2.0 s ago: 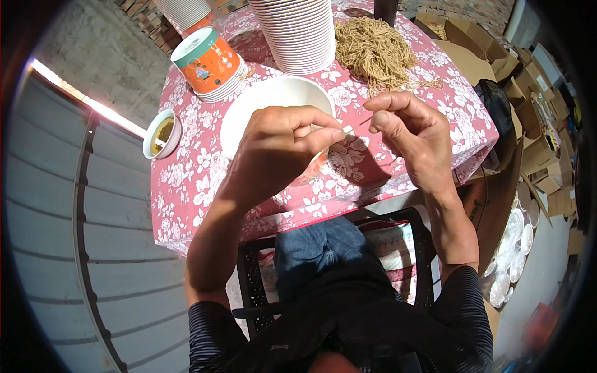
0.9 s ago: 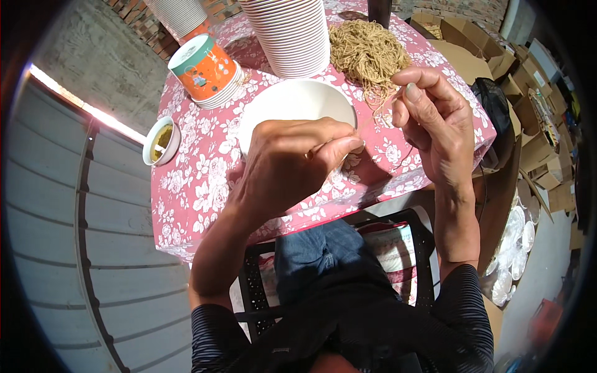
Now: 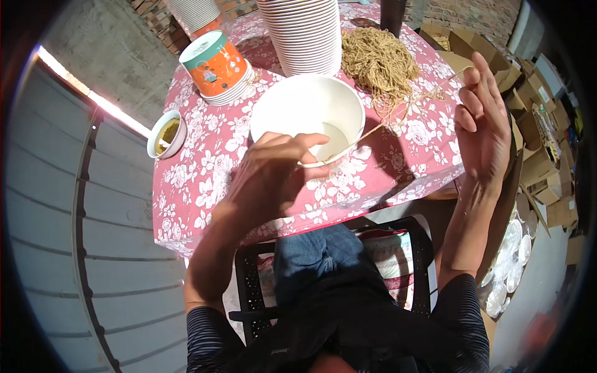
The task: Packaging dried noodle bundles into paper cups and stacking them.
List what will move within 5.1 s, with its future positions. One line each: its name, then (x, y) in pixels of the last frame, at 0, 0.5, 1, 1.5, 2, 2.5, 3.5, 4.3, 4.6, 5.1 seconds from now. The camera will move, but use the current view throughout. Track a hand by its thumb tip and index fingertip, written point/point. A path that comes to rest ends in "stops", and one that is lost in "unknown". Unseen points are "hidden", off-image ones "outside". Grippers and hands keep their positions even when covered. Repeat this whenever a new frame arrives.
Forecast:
orange paper bucket with white inside: (308, 123) (284, 159) (272, 155) (266, 146) (239, 143) (232, 135) (232, 135) (258, 140) stops
piece of tan twine: (371, 131) (245, 153) (249, 106) (232, 144) (243, 170) (278, 143) (290, 135) (325, 92) (352, 94) (367, 115)
left hand: (311, 169)/(317, 160) (239, 129)/(247, 124) (237, 89)/(241, 77) (239, 178)/(242, 176) (219, 157)/(244, 152) (254, 124)/(278, 118) (292, 126)/(312, 123) (279, 173)/(271, 161) (277, 172)/(271, 164) (250, 166)/(248, 152)
right hand: (482, 87)/(469, 53) (468, 115)/(454, 96) (336, 183)/(324, 182) (300, 190)/(289, 176) (268, 189)/(260, 162) (312, 178)/(302, 173) (379, 146)/(363, 142) (426, 67)/(414, 66) (474, 68)/(462, 61) (452, 84)/(441, 80)

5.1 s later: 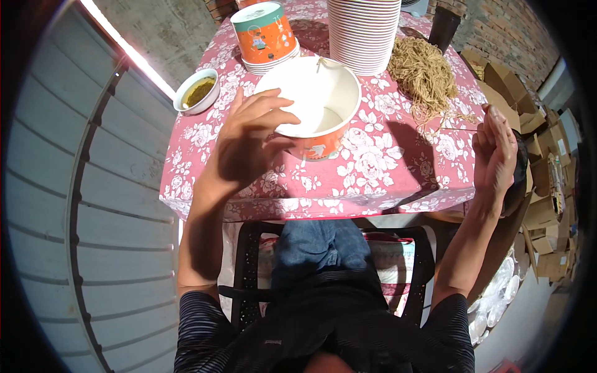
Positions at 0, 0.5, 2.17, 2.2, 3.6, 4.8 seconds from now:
orange paper bucket with white inside: (310, 109) (307, 111) (311, 104) (311, 104) (303, 103) (313, 94)
piece of tan twine: (410, 117) (351, 126) (354, 155) (353, 155) (328, 126) (301, 150)
left hand: (289, 136)/(292, 121) (310, 126)/(311, 106) (318, 185)/(313, 186) (319, 188)/(314, 188) (282, 85)/(288, 78) (284, 85)/(287, 82)
right hand: (492, 110)/(483, 103) (355, 139)/(348, 140) (341, 190)/(340, 184) (341, 192)/(340, 185) (334, 131)/(331, 134) (312, 153)/(309, 157)

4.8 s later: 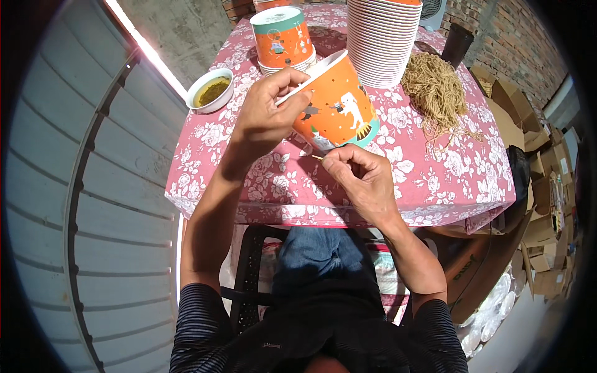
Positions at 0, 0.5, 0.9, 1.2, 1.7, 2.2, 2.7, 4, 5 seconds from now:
orange paper bucket with white inside: (334, 104) (343, 102) (334, 117) (335, 129) (341, 120) stops
piece of tan twine: (318, 158) (326, 155) (390, 146) (443, 135) (369, 157) stops
left hand: (307, 93)/(309, 90) (333, 108)/(328, 106) (318, 108)/(316, 102) (323, 148)/(320, 132) (345, 162)/(336, 140) (349, 162)/(342, 143) (348, 162)/(342, 148) (355, 161)/(351, 139) (346, 145)/(349, 141)
right hand: (329, 162)/(325, 166) (337, 160)/(333, 161) (407, 137)/(401, 135) (470, 122)/(467, 114) (376, 165)/(382, 165) (380, 169)/(383, 170) (376, 165)/(381, 168) (377, 160)/(383, 165) (374, 164)/(378, 163)

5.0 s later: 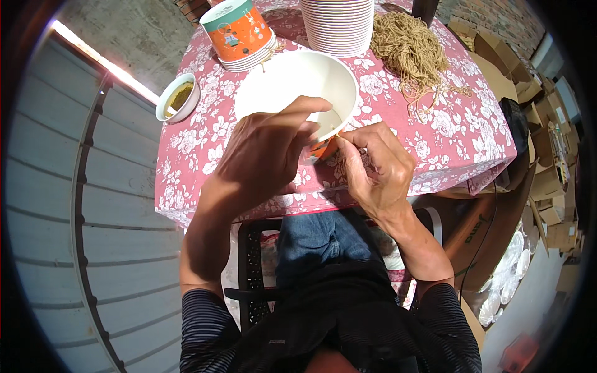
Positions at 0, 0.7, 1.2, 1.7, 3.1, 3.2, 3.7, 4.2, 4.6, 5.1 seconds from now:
orange paper bucket with white inside: (300, 97) (295, 102) (289, 108) (284, 110) (311, 121) (304, 123) (302, 122) (300, 113) (306, 112) (306, 114)
piece of tan twine: (338, 136) (334, 135) (331, 134) (323, 118) (373, 116) (370, 118) (330, 102) (347, 130) (350, 130) (355, 129)
left hand: (307, 126)/(312, 121) (325, 125)/(327, 128) (300, 111)/(297, 120) (307, 103)/(304, 109) (334, 139)/(330, 137) (330, 128)/(327, 126) (354, 144)/(349, 140) (338, 127)/(341, 132) (345, 123)/(348, 126) (352, 117)/(349, 108)
right hand: (345, 140)/(349, 138) (344, 138)/(346, 136) (350, 135)/(353, 117) (330, 131)/(330, 121) (374, 71)/(369, 62) (371, 89)/(365, 84) (325, 78)/(308, 67) (370, 130)/(362, 110) (363, 137)/(361, 130) (363, 139)/(367, 132)

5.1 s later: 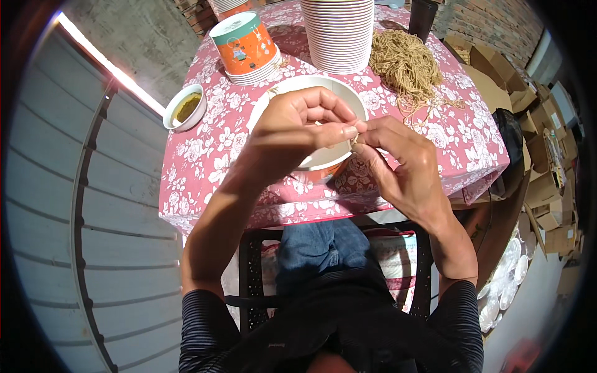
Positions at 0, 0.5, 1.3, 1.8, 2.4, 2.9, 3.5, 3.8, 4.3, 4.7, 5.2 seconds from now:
piece of tan twine: (354, 140) (363, 134) (361, 145) (357, 137) (360, 141) (360, 142) (352, 146) (357, 150) (364, 149) (365, 147) (374, 144)
left hand: (352, 129)/(349, 121) (360, 143)/(359, 128) (357, 146)/(355, 131) (352, 134)/(352, 121) (354, 133)/(353, 123) (353, 140)/(347, 129) (350, 142)/(347, 146) (352, 147)/(349, 156) (356, 141)/(357, 144) (357, 141)/(358, 142) (351, 155)/(357, 145)
right hand: (361, 149)/(365, 142) (381, 147)/(382, 140) (377, 150)/(371, 108) (363, 147)/(361, 132) (372, 142)/(360, 134) (370, 147)/(376, 146) (370, 152)/(373, 149) (369, 152)/(372, 150) (368, 155)/(371, 146) (374, 150)/(375, 149) (391, 138)/(385, 145)

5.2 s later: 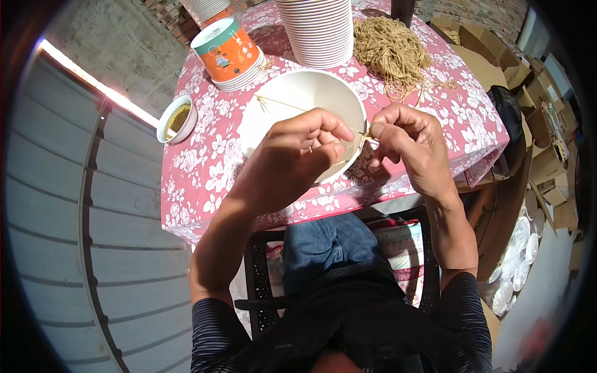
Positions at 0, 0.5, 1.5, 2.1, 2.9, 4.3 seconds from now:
orange paper bucket with white inside: (303, 123) (302, 122) (313, 132) (322, 127) (210, 19) (216, 42)
piece of tan twine: (359, 136) (354, 136) (361, 89) (302, 82) hidden hidden
left hand: (337, 150)/(342, 139) (352, 155)/(349, 136) (347, 180)/(343, 176) (333, 182)/(338, 164) (173, 38)/(180, 36) outside
right hand: (376, 128)/(371, 136) (372, 125)/(366, 132) (403, 80)/(398, 67) (380, 137)/(363, 117) (360, 141)/(355, 138) outside

